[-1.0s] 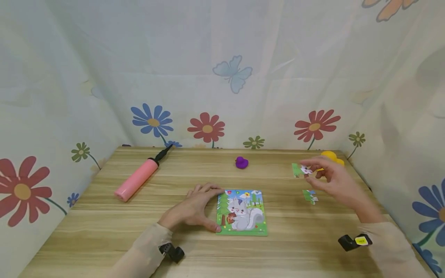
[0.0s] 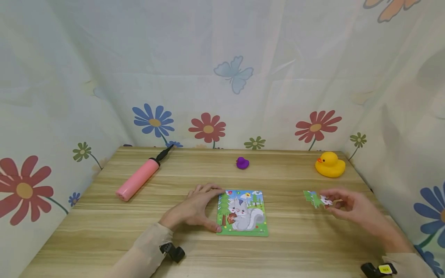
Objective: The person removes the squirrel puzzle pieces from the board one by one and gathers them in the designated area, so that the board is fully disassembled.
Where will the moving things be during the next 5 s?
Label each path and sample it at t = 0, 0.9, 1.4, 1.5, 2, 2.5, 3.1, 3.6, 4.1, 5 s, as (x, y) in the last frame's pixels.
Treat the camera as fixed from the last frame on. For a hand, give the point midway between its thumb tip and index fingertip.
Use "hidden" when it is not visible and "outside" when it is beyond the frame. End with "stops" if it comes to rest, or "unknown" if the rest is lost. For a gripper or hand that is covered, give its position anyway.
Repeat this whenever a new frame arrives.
green and white squirrel-face puzzle piece: (321, 201) (319, 216) stops
right hand: (316, 198) (312, 213) (312, 213) (312, 213) (312, 212) (313, 207) (320, 179) (302, 166) (273, 164) (243, 183)

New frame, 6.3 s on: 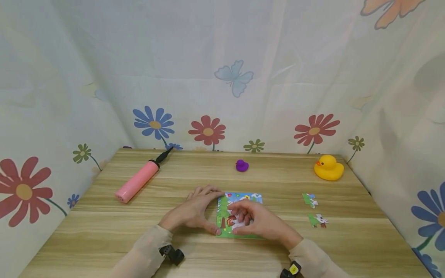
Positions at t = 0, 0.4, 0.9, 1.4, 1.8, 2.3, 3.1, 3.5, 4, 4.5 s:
green puzzle piece with tree trunk and acorn: (228, 225) (228, 225) (228, 225) (228, 225) (228, 225) (228, 224) (228, 225) (229, 222) (237, 209) (261, 187)
right hand: (226, 217) (225, 224) (225, 227) (225, 227) (225, 221) (225, 221) (225, 222) (225, 218) (233, 208) (257, 187)

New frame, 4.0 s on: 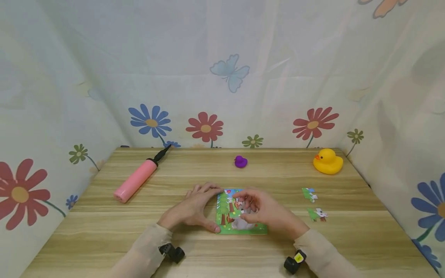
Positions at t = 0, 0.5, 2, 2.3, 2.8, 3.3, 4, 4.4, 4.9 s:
green puzzle piece with tree trunk and acorn: (236, 206) (259, 183) (319, 195) (319, 211) (324, 226) (324, 234) stops
right hand: (232, 205) (256, 183) (315, 192) (316, 206) (318, 219) (318, 227) stops

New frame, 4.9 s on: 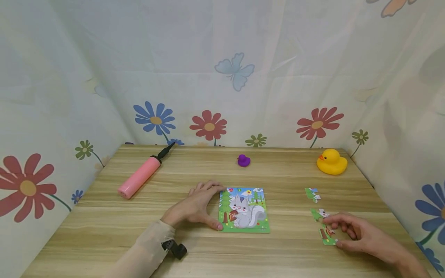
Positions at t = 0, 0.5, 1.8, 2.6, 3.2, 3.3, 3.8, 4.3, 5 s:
right hand: (322, 227) (334, 200) (298, 152) (268, 151) (251, 162) (247, 166) (235, 181) (233, 189) (230, 197)

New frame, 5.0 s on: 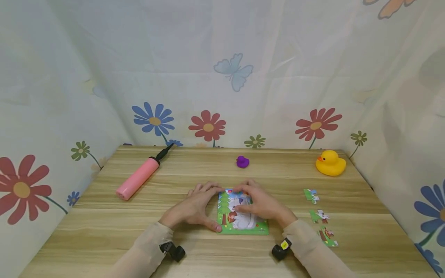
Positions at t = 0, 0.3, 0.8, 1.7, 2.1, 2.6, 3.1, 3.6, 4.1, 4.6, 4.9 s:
blue sky puzzle piece: (241, 197) (241, 197) (240, 197) (242, 195) (241, 196) (241, 194) (249, 181) (267, 171) (289, 169) (293, 178) (292, 185)
right hand: (229, 198) (229, 199) (230, 199) (233, 195) (233, 195) (235, 192) (243, 179) (262, 171) (282, 169) (287, 177) (286, 183)

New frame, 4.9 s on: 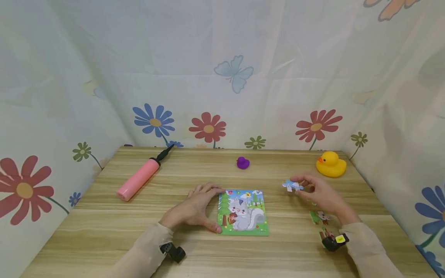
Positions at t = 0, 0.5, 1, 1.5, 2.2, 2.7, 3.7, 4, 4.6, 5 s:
blue sky puzzle piece: (292, 186) (290, 193) stops
right hand: (286, 184) (283, 191) (283, 193) (282, 193) (285, 187) (289, 178) (270, 165) (257, 174) (243, 190) (240, 198)

